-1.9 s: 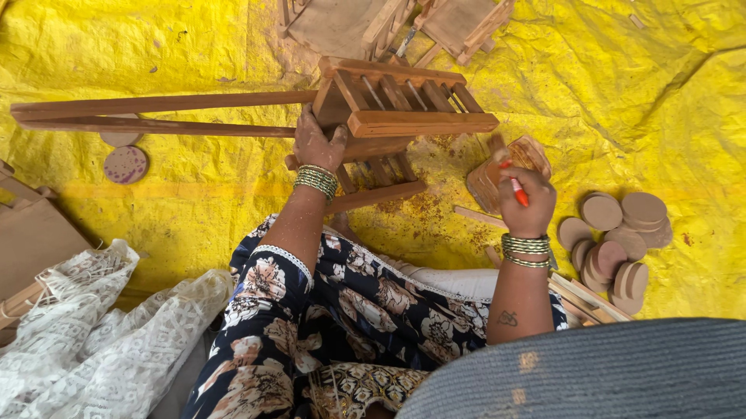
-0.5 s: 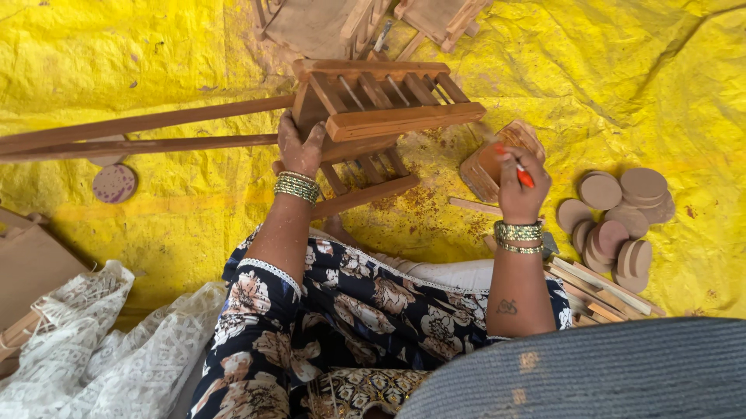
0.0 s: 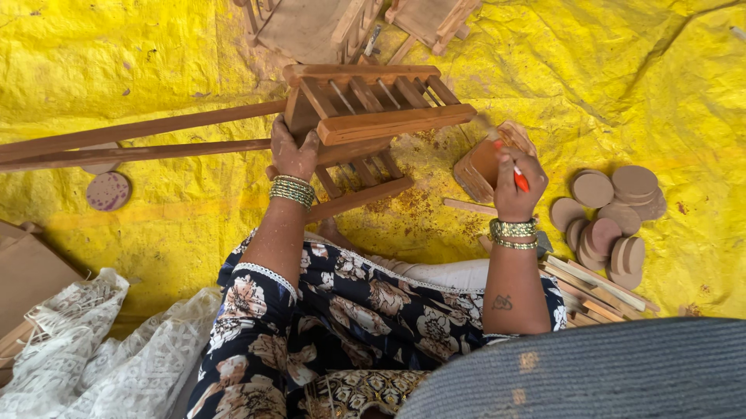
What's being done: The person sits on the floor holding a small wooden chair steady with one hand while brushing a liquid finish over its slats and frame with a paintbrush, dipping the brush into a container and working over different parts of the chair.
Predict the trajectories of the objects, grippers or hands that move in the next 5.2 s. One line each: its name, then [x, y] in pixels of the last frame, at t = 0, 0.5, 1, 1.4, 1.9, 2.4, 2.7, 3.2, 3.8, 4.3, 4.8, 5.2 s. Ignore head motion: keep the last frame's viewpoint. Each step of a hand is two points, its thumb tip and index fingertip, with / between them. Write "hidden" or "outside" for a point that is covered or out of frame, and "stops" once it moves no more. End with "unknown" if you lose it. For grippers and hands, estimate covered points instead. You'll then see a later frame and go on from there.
red-handled paintbrush: [502, 150] [494, 151] [461, 164] [486, 152] [514, 149] [498, 140] [504, 141] [493, 148] [490, 143] [501, 156] [515, 130] [508, 142]
right hand: [506, 154]/[503, 150] [495, 157]/[492, 153] [469, 177]/[465, 172] [489, 158]/[488, 154] [531, 148]/[521, 144] [522, 148]/[508, 140] [527, 150]/[515, 143] [521, 154]/[508, 148] [521, 154]/[507, 149] [529, 153]/[517, 153] [536, 145]/[527, 136] [530, 152]/[520, 142]

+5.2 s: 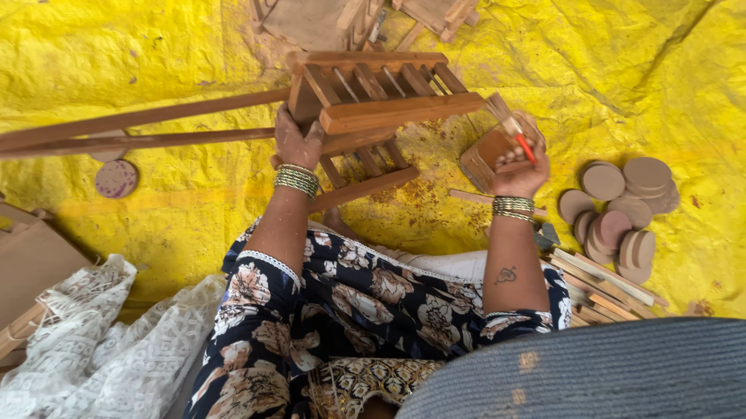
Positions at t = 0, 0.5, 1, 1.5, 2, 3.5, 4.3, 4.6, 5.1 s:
small slatted wooden chair with long poles: [325, 109] [320, 109] [321, 113] [324, 111] [333, 114] [343, 114] [354, 98] [363, 97] [363, 95]
red-handled paintbrush: [516, 133] [497, 135] [503, 140] [461, 146] [395, 169] [390, 182] [440, 186] [423, 189] [436, 185]
left hand: [318, 124]/[284, 102] [314, 124]/[282, 103] [315, 126]/[281, 104] [318, 127]/[287, 104] [326, 123]/[292, 104] [336, 120]/[305, 102] [347, 119]/[298, 91] [354, 120]/[298, 91] [347, 114]/[284, 101]
right hand: [539, 143]/[529, 133] [533, 136]/[511, 139] [538, 143]/[512, 141] [476, 142]/[467, 143] [402, 168]/[396, 161] [384, 183]/[384, 172] [434, 179]/[433, 177] [425, 191]/[425, 186] [436, 187]/[439, 181]

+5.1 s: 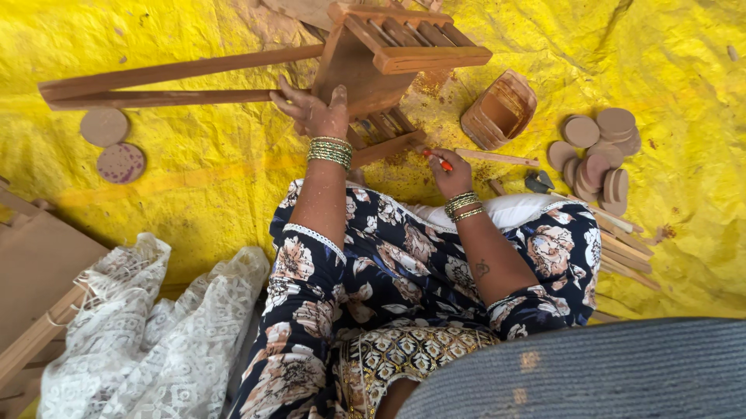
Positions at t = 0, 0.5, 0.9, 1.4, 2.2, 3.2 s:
small slatted wooden chair with long poles: [357, 70] [354, 77] [345, 86] [340, 92] [332, 95] [328, 96]
red-handled paintbrush: [430, 155] [417, 159] [418, 160] [444, 147] [393, 169] [409, 156]
left hand: [342, 90]/[278, 80] [325, 89]/[291, 101] [307, 94]/[280, 113] [307, 87]/[271, 105] [300, 89]/[269, 110] [297, 91]/[265, 112]
right hand: [431, 156]/[432, 150] [429, 152]/[423, 152] [423, 157]/[419, 154] [444, 144]/[438, 143] [405, 167]/[398, 164] [411, 158]/[412, 155]

